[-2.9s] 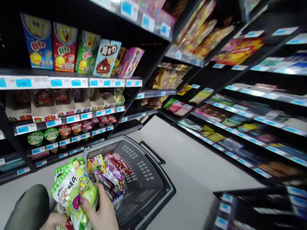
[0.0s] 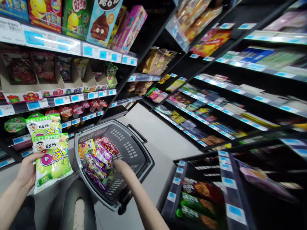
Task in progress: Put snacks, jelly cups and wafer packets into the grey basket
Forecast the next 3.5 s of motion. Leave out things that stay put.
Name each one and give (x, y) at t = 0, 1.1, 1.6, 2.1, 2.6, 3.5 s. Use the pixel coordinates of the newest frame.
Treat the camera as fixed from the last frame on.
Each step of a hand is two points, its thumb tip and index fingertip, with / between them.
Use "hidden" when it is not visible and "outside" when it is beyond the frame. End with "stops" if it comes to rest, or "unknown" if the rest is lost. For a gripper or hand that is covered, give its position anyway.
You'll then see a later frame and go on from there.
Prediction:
green QQ candy packet: (52, 161) (107, 158) (112, 161) (124, 164) hidden hidden
green QQ candy packet: (46, 128) (50, 137) (50, 136) (50, 136) (62, 143) (107, 156)
left hand: (49, 156)/(52, 144) (49, 141)/(53, 132) (48, 139)/(52, 131) (49, 140)/(53, 131) (59, 148)/(66, 146) (52, 144)/(68, 149)

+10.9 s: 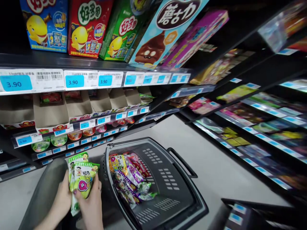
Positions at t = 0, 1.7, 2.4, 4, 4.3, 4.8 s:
green QQ candy packet: (84, 182) (151, 185) (159, 187) hidden hidden hidden
green QQ candy packet: (74, 174) hidden (99, 181) (183, 209) (155, 197) hidden
green QQ candy packet: (77, 160) hidden (96, 153) (85, 177) (86, 176) (97, 174)
right hand: (77, 190)/(94, 172) (154, 185)/(158, 189) (105, 181)/(105, 180) (195, 210)/(191, 210) (161, 194)/(164, 198) (135, 170)/(131, 169)

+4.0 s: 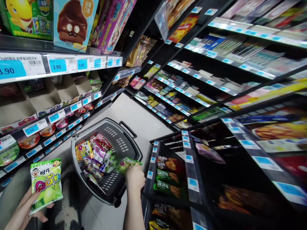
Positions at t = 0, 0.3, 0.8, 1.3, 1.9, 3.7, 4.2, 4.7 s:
green QQ candy packet: (128, 166) (113, 164) hidden hidden hidden hidden hidden hidden
green QQ candy packet: (46, 185) (46, 185) (55, 178) (94, 171) (93, 165) hidden hidden hidden
green QQ candy packet: (95, 81) (95, 81) (95, 81) (95, 81) (95, 81) (95, 81) (101, 78) (85, 168)
left hand: (44, 188)/(41, 179) (42, 187)/(40, 179) (53, 184)/(53, 177) (47, 199)/(54, 193) (30, 197)/(28, 182) unknown
right hand: (133, 164)/(132, 165) (116, 161)/(119, 162) (91, 156)/(90, 154) (82, 167)/(76, 172) (84, 163)/(79, 163) (106, 108)/(106, 103) (119, 74)/(112, 75) (105, 144)/(104, 149)

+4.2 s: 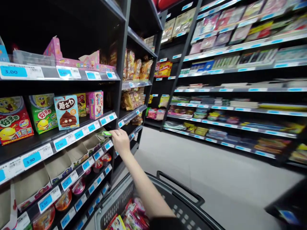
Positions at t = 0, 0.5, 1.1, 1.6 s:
green QQ candy packet: (105, 134) outside outside outside
right hand: (113, 134)/(108, 134) (105, 224)/outside outside outside

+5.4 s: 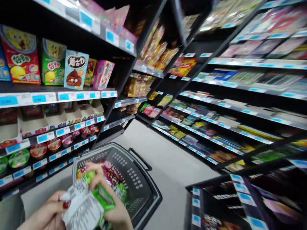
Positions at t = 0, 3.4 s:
grey shopping basket: (119, 185) (103, 200)
left hand: (66, 207)/(69, 201) outside
right hand: (92, 200)/(90, 187) (87, 216)/(94, 227)

